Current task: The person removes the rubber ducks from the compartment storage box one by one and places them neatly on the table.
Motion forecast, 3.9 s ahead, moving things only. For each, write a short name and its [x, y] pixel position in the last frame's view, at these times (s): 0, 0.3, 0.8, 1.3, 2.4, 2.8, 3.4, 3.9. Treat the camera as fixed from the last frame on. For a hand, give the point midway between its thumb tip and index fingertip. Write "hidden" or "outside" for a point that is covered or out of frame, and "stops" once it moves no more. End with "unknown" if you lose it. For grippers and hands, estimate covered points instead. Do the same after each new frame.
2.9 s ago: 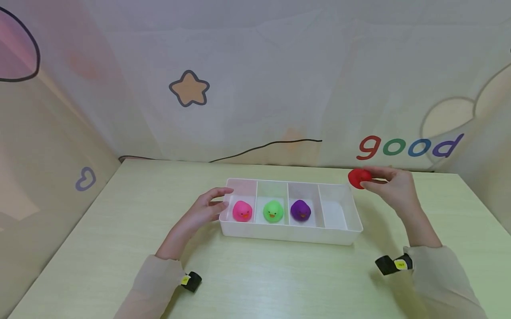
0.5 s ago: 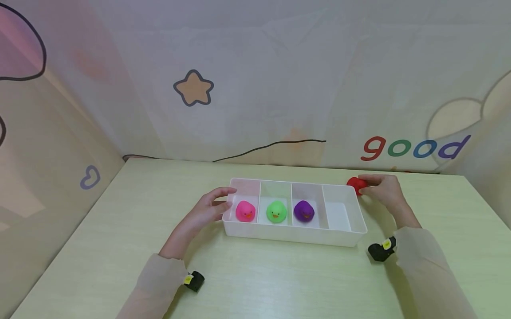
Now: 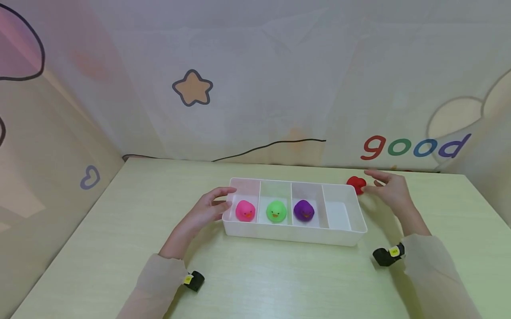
right hand: [359, 177] [360, 175] [349, 181] [333, 190] [305, 200] [300, 203] stops

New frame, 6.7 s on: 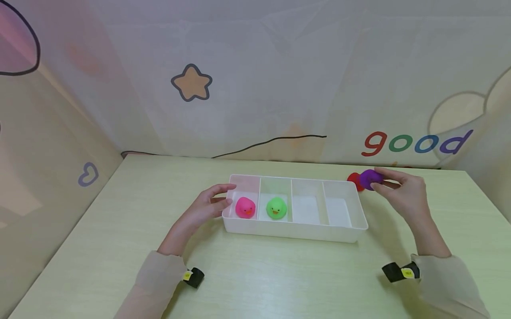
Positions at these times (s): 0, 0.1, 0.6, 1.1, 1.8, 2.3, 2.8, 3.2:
purple rubber duck: [370, 179] [373, 179] [380, 178] stops

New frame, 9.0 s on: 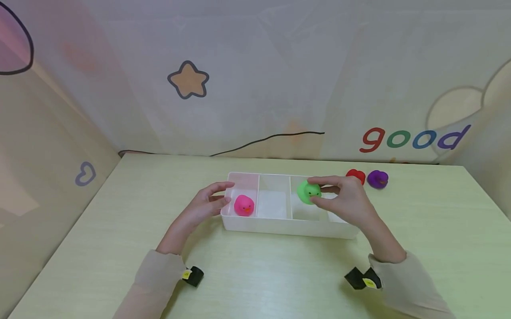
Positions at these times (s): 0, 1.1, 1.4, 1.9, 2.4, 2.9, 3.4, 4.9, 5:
green rubber duck: [308, 191] [353, 185] [364, 185] [384, 184] [399, 183] [409, 181] [406, 180] [402, 181] [402, 181]
right hand: [308, 189] [351, 181] [361, 181] [381, 179] [394, 178] [403, 175] [398, 174] stops

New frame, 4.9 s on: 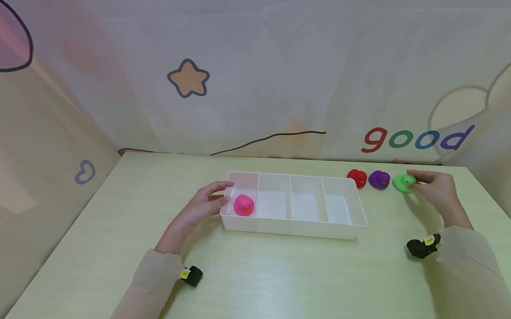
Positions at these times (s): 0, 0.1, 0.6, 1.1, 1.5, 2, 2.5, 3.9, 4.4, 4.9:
right hand: [398, 176] [399, 177] [400, 178] [397, 171] [393, 171] [377, 176] [350, 183] [262, 188] [243, 195] [246, 204]

